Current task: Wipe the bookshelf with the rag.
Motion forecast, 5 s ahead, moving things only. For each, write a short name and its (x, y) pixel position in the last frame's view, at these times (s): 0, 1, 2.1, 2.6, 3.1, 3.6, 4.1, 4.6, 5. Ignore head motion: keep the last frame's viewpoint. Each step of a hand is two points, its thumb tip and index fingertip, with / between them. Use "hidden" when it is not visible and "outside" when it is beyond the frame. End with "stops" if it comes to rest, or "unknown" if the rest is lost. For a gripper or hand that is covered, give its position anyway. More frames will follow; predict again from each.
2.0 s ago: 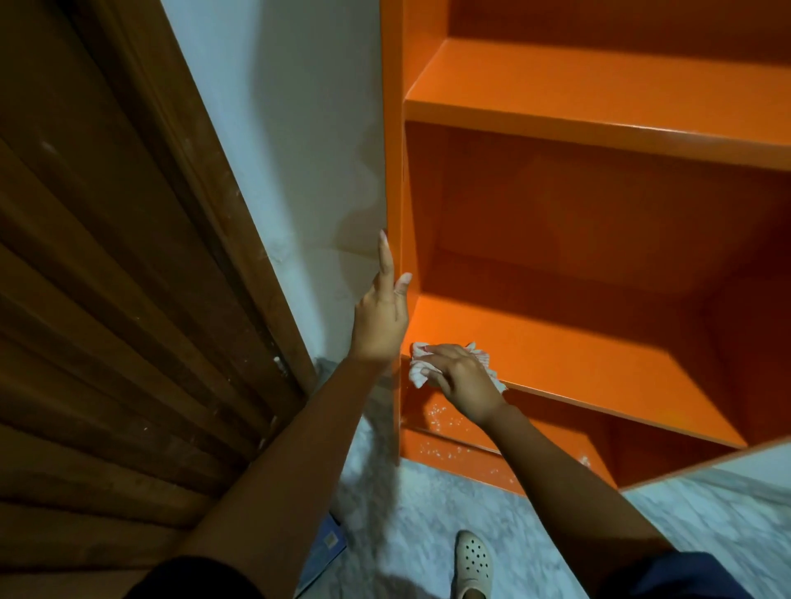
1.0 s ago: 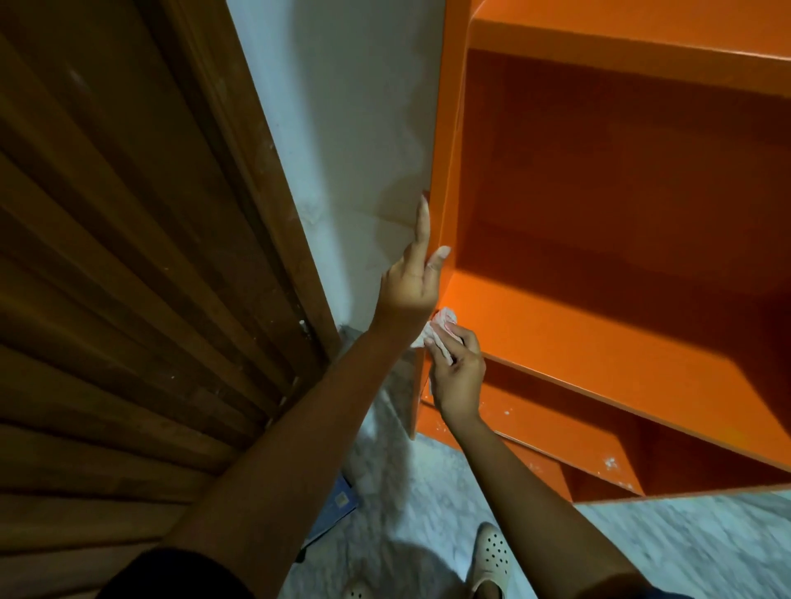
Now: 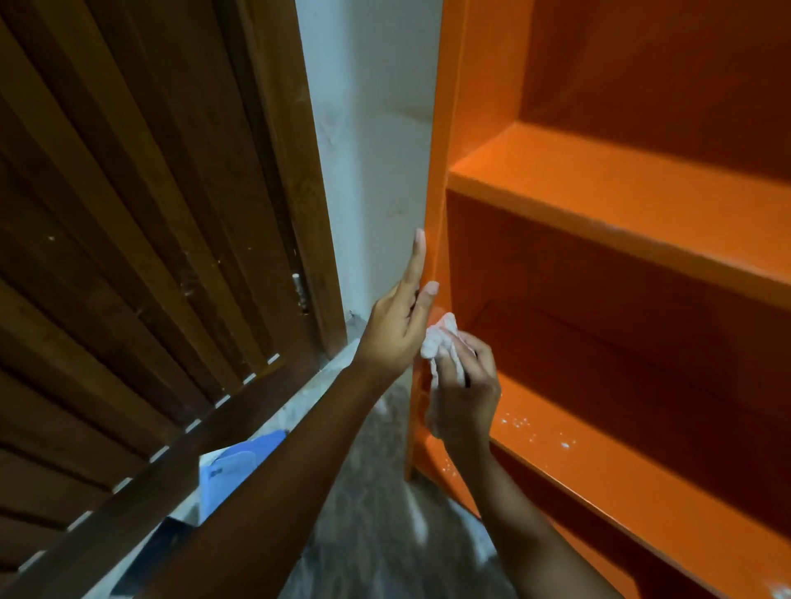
white checkered rag: (441, 342) (591, 437) (632, 465) (510, 383) (458, 393) (509, 432) (450, 401) (465, 403) (477, 408)
left hand: (438, 281)/(417, 226) (441, 341)/(421, 302) (426, 347)/(405, 307) (431, 348)/(407, 310) stops
right hand: (445, 351)/(444, 332) (611, 408)/(600, 397) (592, 436)/(602, 415) (486, 373)/(488, 353) (449, 396)/(442, 379) (511, 414)/(494, 406) (431, 396)/(427, 381) (420, 394)/(434, 388) (439, 410)/(447, 399)

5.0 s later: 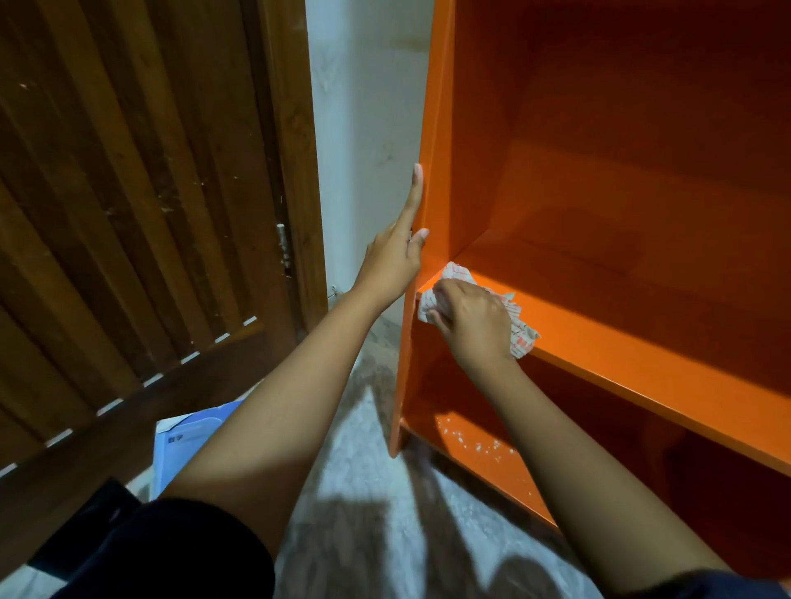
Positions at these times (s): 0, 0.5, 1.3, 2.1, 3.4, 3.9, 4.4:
white checkered rag: (475, 305) (576, 365) (591, 518) (443, 431) (438, 431) (421, 416) (418, 415)
left hand: (430, 225)/(410, 164) (422, 266)/(405, 207) (412, 342)/(388, 318) (415, 342)/(398, 314) stops
right hand: (434, 311)/(442, 298) (537, 365)/(528, 344) (575, 492)/(581, 505) (428, 439)/(426, 429) (438, 434)/(434, 423) (395, 430)/(417, 397) (405, 428)/(417, 400)

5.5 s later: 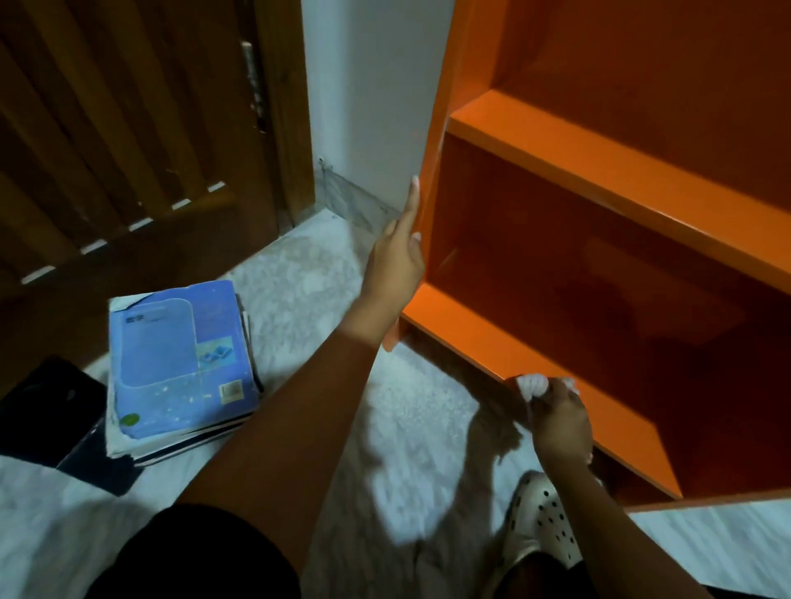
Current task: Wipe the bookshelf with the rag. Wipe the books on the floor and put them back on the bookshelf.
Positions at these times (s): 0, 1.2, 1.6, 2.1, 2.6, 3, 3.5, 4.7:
white checkered rag: (540, 389) (240, 382) (235, 380) (235, 392) (290, 300) (397, 190) (463, 154) (390, 113)
blue math textbook: (179, 364) (177, 355) (179, 351) (159, 372) (167, 232) outside outside (267, 42)
left hand: (415, 231)/(409, 176) (128, 393)/(108, 376) (116, 392)/(108, 363) (108, 387)/(73, 375) (110, 284)/(61, 247) outside unknown
right hand: (540, 406)/(541, 390) (240, 362)/(245, 353) (217, 355)/(233, 347) (210, 361)/(210, 356) (270, 267)/(259, 225) (380, 138)/(383, 11) (476, 36)/outside (411, 15)/(406, 54)

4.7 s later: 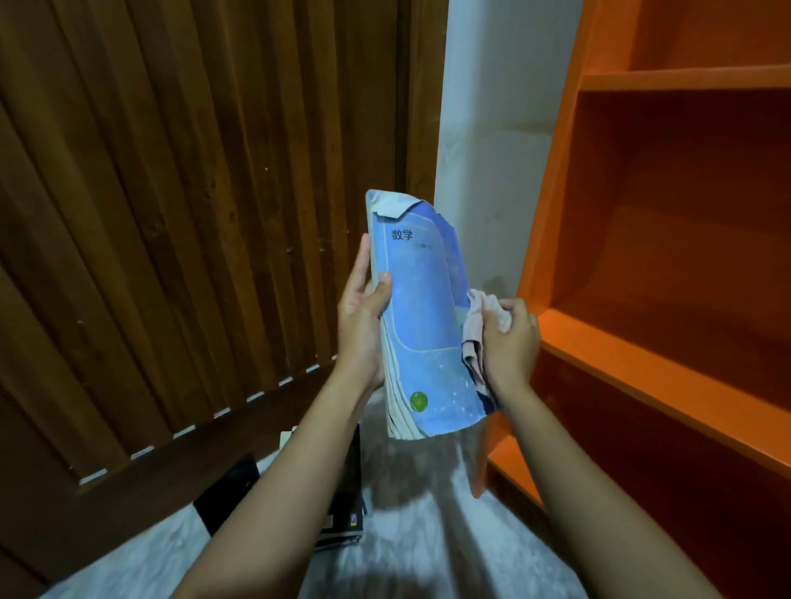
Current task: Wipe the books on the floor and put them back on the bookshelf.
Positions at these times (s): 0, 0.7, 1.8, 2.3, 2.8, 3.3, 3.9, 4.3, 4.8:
white checkered rag: (481, 336) (472, 379) (450, 391) (409, 389) (400, 318) (397, 347) (426, 429) (479, 387) (600, 339)
blue math textbook: (428, 315) (401, 315) (386, 319) (365, 294) (380, 357) (394, 353) (363, 342) (411, 328) (517, 280)
left hand: (393, 276)/(373, 237) (355, 289)/(333, 255) (375, 275)/(354, 246) (359, 285)/(318, 246) (349, 288)/(332, 246) (360, 283)/(350, 245) (323, 288)/(306, 258) (364, 259)/(354, 218) (480, 201)/(454, 136)
right hand: (492, 297)/(490, 309) (487, 350)/(501, 334) (431, 355)/(442, 325) (398, 385)/(403, 354) (410, 267)/(420, 270) (404, 308)/(413, 306) (422, 395)/(428, 392) (477, 336)/(487, 311) (602, 271)/(637, 234)

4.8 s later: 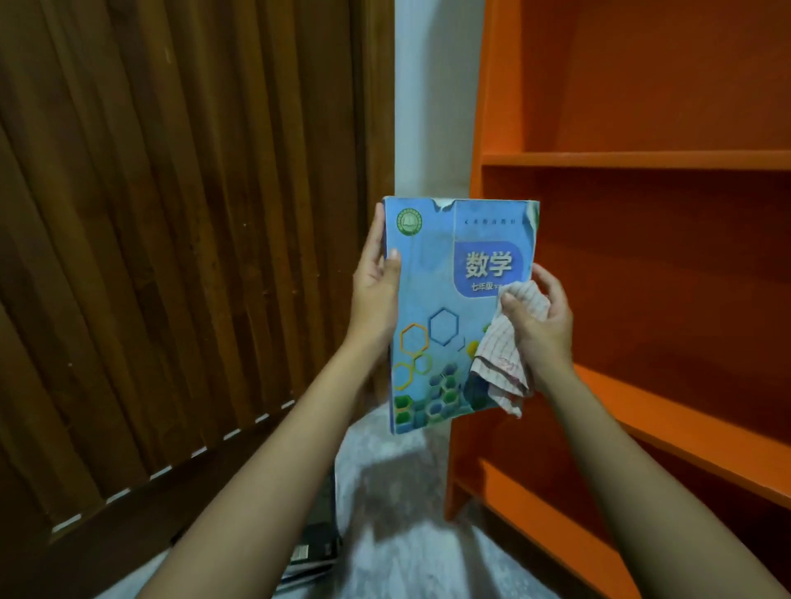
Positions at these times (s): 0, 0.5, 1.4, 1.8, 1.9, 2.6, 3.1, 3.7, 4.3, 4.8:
white checkered rag: (507, 348) (532, 317) (529, 302) (526, 303) (522, 309) (523, 343) (485, 341) (351, 467) (326, 536) (311, 543)
blue math textbook: (455, 309) (502, 295) (507, 277) (500, 279) (496, 280) (497, 277) stops
black Cyber Law book: (318, 525) (318, 525) (318, 525) (318, 525) (318, 525) (318, 525) (318, 525) (293, 491) (294, 510) (280, 516)
left hand: (401, 250)/(379, 206) (474, 247)/(460, 212) (483, 247)/(468, 218) (477, 248)/(463, 218) (478, 250)/(462, 221) (480, 247)/(470, 212) (439, 275)/(443, 262) (284, 457)/(283, 455) (274, 519)/(267, 506) (249, 526)/(253, 514)
right hand: (501, 296)/(523, 268) (536, 274)/(554, 256) (532, 263)/(541, 249) (529, 264)/(534, 251) (523, 270)/(530, 258) (525, 306)/(530, 293) (473, 302)/(475, 296) (339, 459)/(339, 457) (312, 501)/(322, 492) (301, 513)/(312, 491)

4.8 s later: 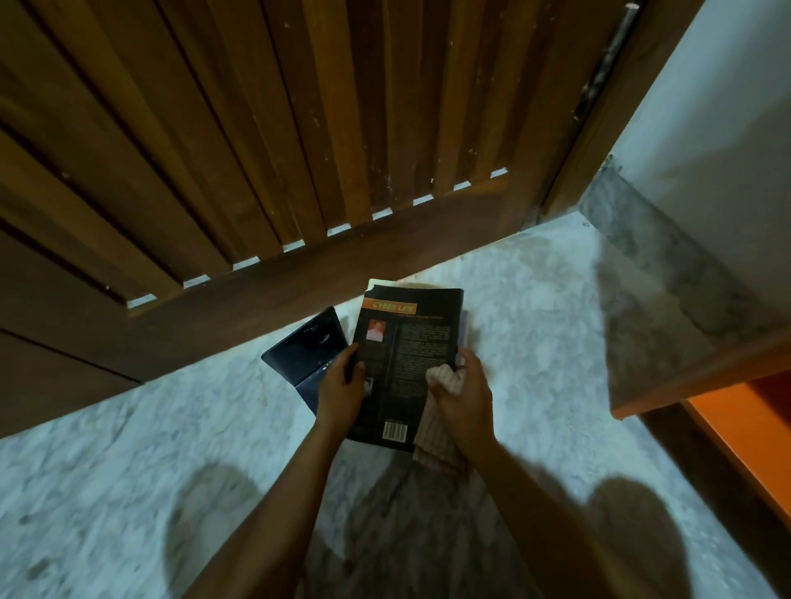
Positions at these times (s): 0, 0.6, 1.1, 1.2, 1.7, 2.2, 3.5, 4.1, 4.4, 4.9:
white checkered rag: (440, 417) (582, 353) (781, 381) outside outside outside outside outside outside hidden
black Cyber Law book: (400, 363) (478, 259) (692, 195) (709, 197) outside outside (715, 131) (692, 177) (692, 46) outside
left hand: (360, 361)/(364, 344) (422, 232)/(385, 170) (679, 129)/outside (704, 119)/outside unknown
right hand: (431, 374)/(448, 346) (575, 274)/(622, 267) outside outside outside unknown

